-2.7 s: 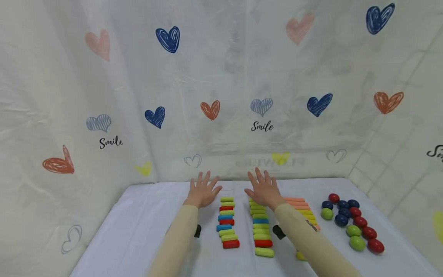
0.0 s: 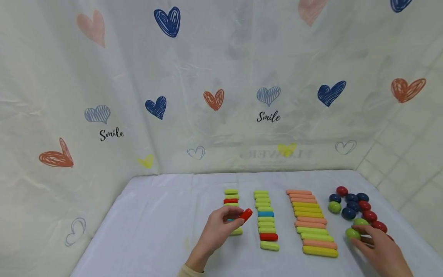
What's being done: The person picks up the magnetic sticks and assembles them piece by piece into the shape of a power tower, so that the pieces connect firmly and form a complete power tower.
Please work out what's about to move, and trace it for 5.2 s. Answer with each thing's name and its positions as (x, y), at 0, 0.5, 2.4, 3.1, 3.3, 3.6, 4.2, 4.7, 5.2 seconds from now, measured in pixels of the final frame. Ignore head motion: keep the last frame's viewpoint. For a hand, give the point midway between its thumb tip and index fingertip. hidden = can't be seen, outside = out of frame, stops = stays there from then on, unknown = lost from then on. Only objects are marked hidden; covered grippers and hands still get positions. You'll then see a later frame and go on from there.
short red magnetic stick: (244, 216) (266, 231) (250, 225) (267, 244) (266, 248) (265, 253) (259, 275) (256, 276) outside
green magnetic ball: (353, 235) (280, 224) (234, 213) (250, 236) (248, 239) (247, 244) (244, 262) (243, 266) (251, 269)
red magnetic ball: (386, 242) (386, 242) (356, 239) (282, 248) (281, 250) (283, 254) hidden hidden hidden
short lime green magnetic stick: (270, 246) (270, 246) (270, 246) (270, 246) (270, 246) (270, 246) (270, 246) (270, 248) (265, 255)
left hand: (250, 217) (270, 231) (248, 212) (265, 234) (263, 239) (262, 243) (259, 268) (255, 266) (261, 268)
right hand: (353, 235) (288, 221) (348, 241) (286, 248) (286, 250) (288, 253) (282, 266) (277, 255) (270, 261)

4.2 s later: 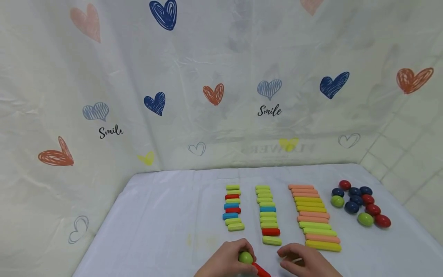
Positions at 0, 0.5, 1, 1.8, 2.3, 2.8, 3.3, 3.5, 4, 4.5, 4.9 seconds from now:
short red magnetic stick: (261, 271) (258, 272) (265, 274) outside (253, 276) hidden hidden hidden hidden outside outside
green magnetic ball: (246, 259) (246, 262) (254, 265) (253, 273) (243, 271) (243, 275) (246, 276) (245, 276) outside (238, 276) outside
short lime green magnetic stick: (272, 241) (273, 244) (267, 250) (261, 257) (253, 257) (255, 260) (258, 262) (258, 263) (252, 265) (244, 260) (245, 262)
green magnetic ball: (365, 219) (365, 219) (365, 219) (365, 219) (362, 218) (360, 217) (283, 250) (270, 251) (261, 250) (249, 241) (248, 242)
left hand: (261, 264) (257, 261) (263, 264) (267, 260) (259, 261) (259, 264) (261, 266) (262, 266) (262, 256) (258, 243) (256, 243)
right hand: (285, 261) (279, 250) (272, 256) (278, 246) unknown

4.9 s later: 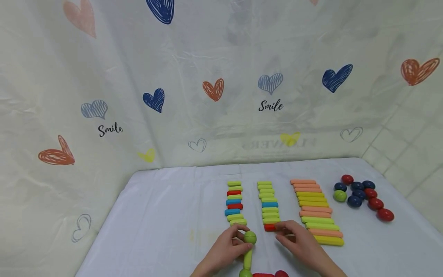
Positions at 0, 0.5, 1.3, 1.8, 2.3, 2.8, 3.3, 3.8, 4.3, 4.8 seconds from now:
short red magnetic stick: (263, 275) (264, 275) (266, 273) (269, 273) (266, 267) (266, 266) (273, 264) (257, 267) (250, 268) (250, 267)
green magnetic ball: (245, 274) (246, 275) (249, 275) (251, 276) (254, 276) outside (257, 269) (244, 251) stops
red magnetic ball: (281, 274) (282, 274) (283, 270) (280, 260) (274, 251) (275, 250) (288, 256) outside outside outside
short lime green magnetic stick: (248, 259) (248, 259) (248, 258) (252, 266) (248, 264) (249, 265) (258, 250) stops
green magnetic ball: (250, 239) (250, 239) (246, 237) (249, 243) (241, 243) (242, 244) (259, 234) (275, 245) (273, 253) (276, 254)
short red magnetic stick: (273, 227) (271, 237) (262, 240) (262, 246) (258, 242) (259, 247) (273, 245) (272, 264) (266, 269) (268, 269)
short lime green magnetic stick: (271, 221) (271, 221) (271, 221) (271, 221) (271, 221) (271, 221) (271, 221) (271, 221) (272, 227) (275, 231)
right hand: (281, 233) (280, 241) (281, 254) (286, 261) (280, 251) (280, 249) (292, 258) (290, 243) (280, 229) (279, 235)

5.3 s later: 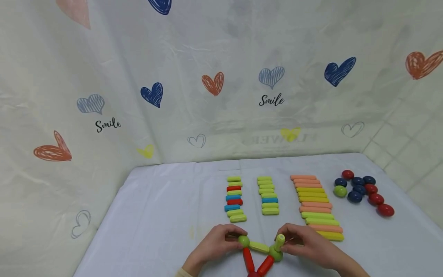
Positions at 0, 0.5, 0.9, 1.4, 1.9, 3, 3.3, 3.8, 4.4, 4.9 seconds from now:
short red magnetic stick: (248, 260) (246, 256) (248, 257) (251, 252) (252, 244) (255, 242) (256, 243) (259, 241) (263, 241) (264, 256)
green magnetic ball: (244, 242) (250, 239) (252, 241) (257, 239) (267, 241) (271, 249) (272, 251) (273, 253) (266, 261) (257, 273)
red magnetic ball: (253, 275) (241, 272) (240, 273) (242, 268) (236, 246) (240, 235) (242, 234) (245, 231) (261, 225) (268, 241)
short lime green magnetic stick: (260, 247) (262, 253) (264, 256) (267, 255) (265, 257) (260, 260) (260, 261) (260, 260) (252, 250) (246, 257)
green magnetic ball: (276, 253) (275, 269) (276, 272) (278, 272) (262, 274) (247, 272) (245, 271) (245, 267) (237, 241) (237, 241)
short red magnetic stick: (266, 265) (259, 272) (259, 274) (260, 271) (249, 262) (243, 252) (243, 250) (246, 246) (250, 233) (253, 241)
short lime green magnetic stick: (279, 242) (277, 260) (279, 265) (280, 265) (265, 270) (250, 267) (247, 266) (246, 262) (236, 235) (235, 236)
short lime green magnetic stick: (271, 211) (271, 211) (271, 211) (269, 212) (270, 215) (273, 242) (274, 245) (276, 246) (268, 254) (257, 270)
left hand: (251, 241) (255, 239) (248, 254) (249, 266) (243, 247) (245, 236) (245, 258) (249, 267) (244, 241) (245, 241)
right hand: (285, 244) (284, 260) (282, 244) (276, 224) (277, 220) (278, 243) (278, 246) (280, 249) (274, 256) (276, 216)

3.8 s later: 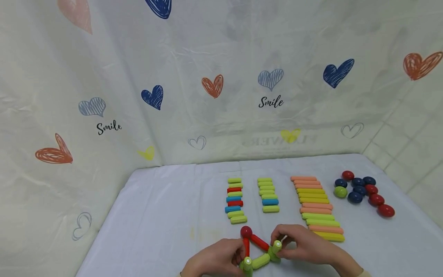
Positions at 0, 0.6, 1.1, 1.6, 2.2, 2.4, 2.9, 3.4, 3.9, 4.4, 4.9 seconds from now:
short red magnetic stick: (260, 242) (264, 241) (264, 257) (265, 254) (265, 254) (265, 254) (265, 254) (259, 258) (256, 264) (263, 258) (263, 258)
green magnetic ball: (274, 254) (267, 262) (258, 275) (260, 273) (260, 273) (260, 273) (260, 273) (248, 272) (240, 273) stops
red magnetic ball: (246, 232) (262, 226) (269, 242) (268, 239) (268, 239) (268, 239) (268, 239) (269, 245) (270, 259) (280, 264) (280, 264)
short lime green magnetic stick: (261, 262) (252, 252) (247, 258) (248, 258) (248, 258) (248, 258) (248, 258) (243, 251) (242, 250) (262, 240) (262, 240)
green magnetic ball: (246, 268) (238, 242) (237, 242) (238, 242) (238, 242) (238, 242) (238, 242) (239, 234) (242, 234) (273, 232) (273, 232)
short red magnetic stick: (246, 247) (250, 234) (253, 242) (253, 241) (253, 241) (253, 241) (253, 241) (254, 240) (256, 246) (277, 249) (277, 249)
short lime green magnetic stick: (247, 263) (237, 236) (236, 238) (236, 237) (236, 237) (236, 237) (236, 237) (237, 228) (240, 229) (274, 225) (274, 225)
short lime green magnetic stick: (276, 247) (269, 255) (258, 271) (262, 268) (262, 268) (262, 268) (262, 268) (247, 265) (238, 266) (239, 266) (240, 256)
short lime green magnetic stick: (271, 209) (271, 209) (271, 209) (277, 219) (275, 223) (273, 231) (271, 231) (272, 239) (273, 252) (282, 258) (282, 258)
left hand: (250, 269) (245, 242) (245, 243) (245, 245) (245, 244) (245, 243) (246, 241) (244, 234) (246, 237) (239, 274) (247, 272)
right hand: (281, 250) (275, 257) (277, 217) (282, 222) (279, 223) (277, 231) (275, 234) (275, 242) (288, 247) (382, 199) (389, 216)

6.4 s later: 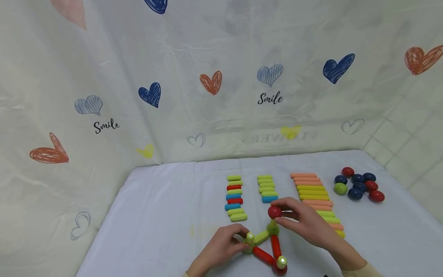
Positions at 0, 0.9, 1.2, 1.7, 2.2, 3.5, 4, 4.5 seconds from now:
dark blue magnetic ball: (355, 194) (353, 193) (355, 200) (321, 223) (299, 261) (286, 259) stops
right hand: (279, 214) (356, 190) (361, 201) (326, 221) (305, 259) (291, 258) (334, 199) (342, 195)

